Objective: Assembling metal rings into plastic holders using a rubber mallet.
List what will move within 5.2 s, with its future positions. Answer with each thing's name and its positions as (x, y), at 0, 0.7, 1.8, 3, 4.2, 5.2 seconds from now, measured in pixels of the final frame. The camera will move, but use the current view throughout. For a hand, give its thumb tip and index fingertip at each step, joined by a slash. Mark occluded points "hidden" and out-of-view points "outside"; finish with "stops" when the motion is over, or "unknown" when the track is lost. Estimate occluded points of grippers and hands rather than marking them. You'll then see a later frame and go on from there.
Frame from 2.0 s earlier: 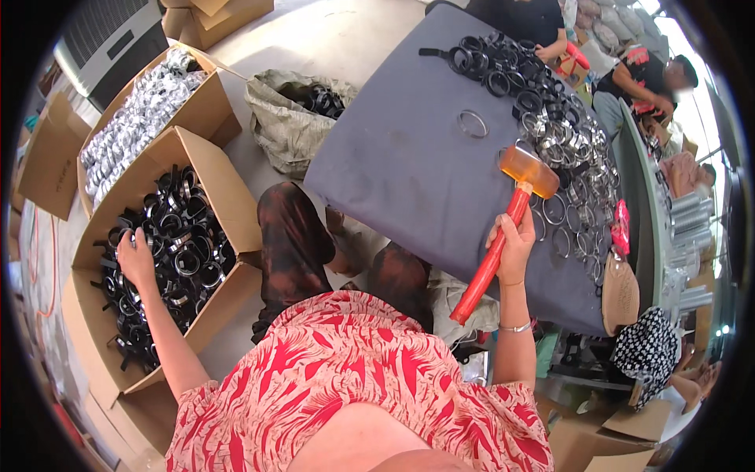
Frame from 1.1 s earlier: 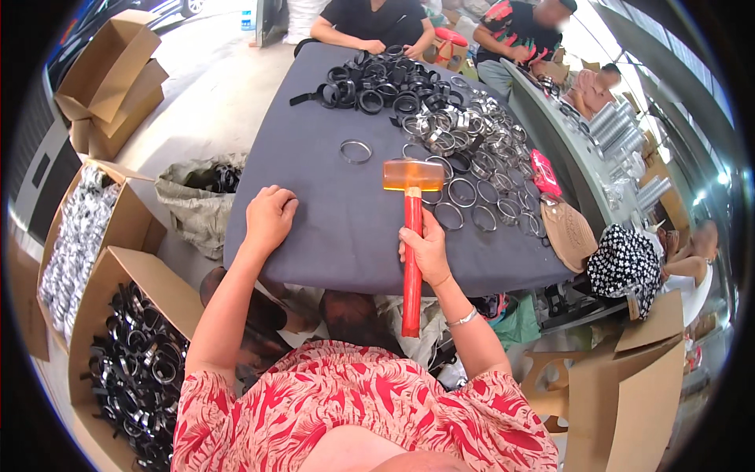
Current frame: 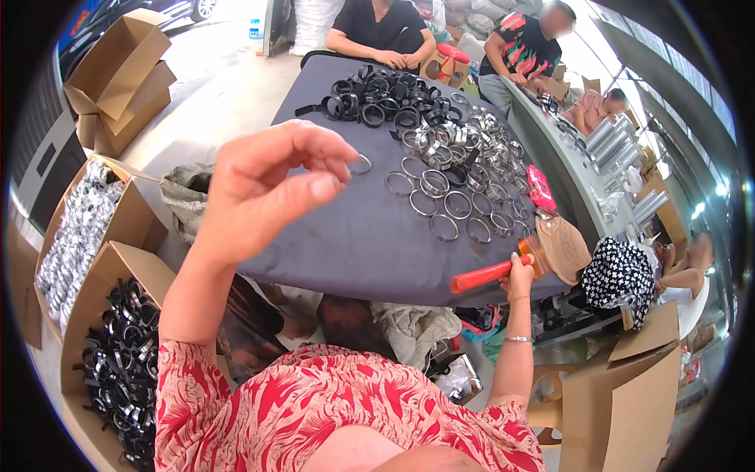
silver metal ring: (359, 164) (359, 164) (359, 164) (397, 169) (393, 173) (368, 196)
black plastic ring holder: (334, 107) (334, 107) (334, 107) (334, 107) (327, 178) (332, 188)
left hand: (338, 185)/(350, 157) outside/(362, 394) (342, 169)/(344, 154) (309, 193)/(308, 191) (311, 187)/(305, 176) (316, 193)/(304, 196)
right hand: (516, 253)/(512, 264) (485, 232)/(491, 231) (405, 223)/(408, 216) (384, 170)/(390, 168) (357, 194)/(351, 180) (382, 176)/(375, 181)

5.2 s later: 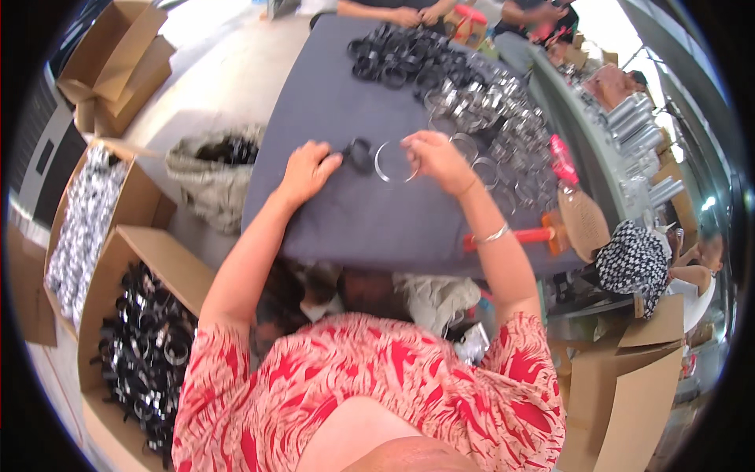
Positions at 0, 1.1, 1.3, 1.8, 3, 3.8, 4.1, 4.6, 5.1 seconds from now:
silver metal ring: (395, 162) (393, 197) (397, 196) (389, 197) (309, 234) (309, 235) (311, 231) (315, 218) (318, 205)
black plastic ring holder: (359, 155) (302, 230) (267, 246) (275, 255) (277, 245) (287, 242) (292, 238) (293, 266) (319, 201)
left hand: (339, 158)/(326, 161) (283, 208)/(287, 216) (269, 238)/(278, 239) (289, 268)/(296, 272) (297, 267)/(303, 272) (299, 269)/(305, 276) (299, 266)/(306, 274) (294, 278)/(300, 283) (299, 244)/(287, 248)
right hand: (411, 142)/(403, 146) (386, 211)/(403, 168) (387, 211)/(408, 172) (384, 218)/(382, 162) (324, 241)/(287, 219) (325, 243)/(287, 219) (324, 244)/(291, 218) (277, 260)/(264, 230) (312, 158)/(310, 135)

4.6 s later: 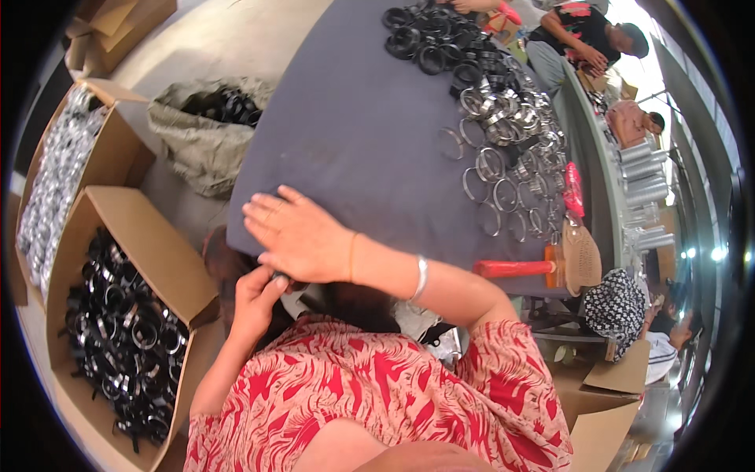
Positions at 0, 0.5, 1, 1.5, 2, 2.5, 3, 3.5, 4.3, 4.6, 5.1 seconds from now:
silver metal ring: (316, 221) (330, 202) (392, 91) (417, 137) stops
black plastic ring holder: (289, 278) (328, 206) (388, 92) (414, 139) stops
black plastic holder with metal band: hidden (484, 78) (475, 70) (389, 123) (406, 140) (377, 107) (420, 165) stops
black plastic ring holder: hidden hidden hidden hidden (482, 76) (431, 55) (455, 81) (423, 217) (220, 70) hidden hidden
left hand: (284, 280)/(289, 285) (299, 252)/(282, 252) (366, 103)/(346, 96) (378, 154)/(389, 173) (393, 150)/(378, 169) (365, 138)/(347, 139) (368, 128)/(349, 114) (361, 183)/(357, 171) (203, 86)/(217, 97) (284, 82)/(290, 87) (372, 167)/(365, 164)
right hand: (266, 260)/(253, 220) (326, 142)/(328, 110) (458, 83)/(459, 82) (384, 191)/(382, 179) (437, 146)/(430, 147) (415, 65)/(447, 59) (441, 97)/(474, 66) (418, 235)/(427, 160) (418, 225)/(433, 167) (432, 203)/(440, 160) (454, 65)/(467, 53)

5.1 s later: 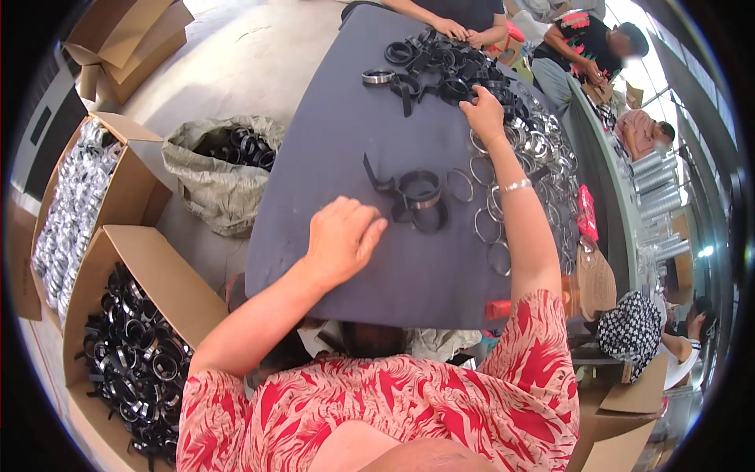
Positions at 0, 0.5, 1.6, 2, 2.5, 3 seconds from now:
black plastic ring holder: (477, 94) (486, 99) (384, 233) (376, 234) (368, 236) (367, 240)
left hand: (379, 221)/(372, 219) (372, 216)/(362, 220) (359, 289)/(363, 281) (356, 287)/(359, 278) (349, 287)/(352, 280) (337, 267)/(326, 273)
right hand: (459, 103)/(471, 88) (482, 88)/(487, 86) (416, 244)/(411, 198) (406, 247)/(404, 197) (401, 247)/(392, 198) (413, 231)/(464, 190)

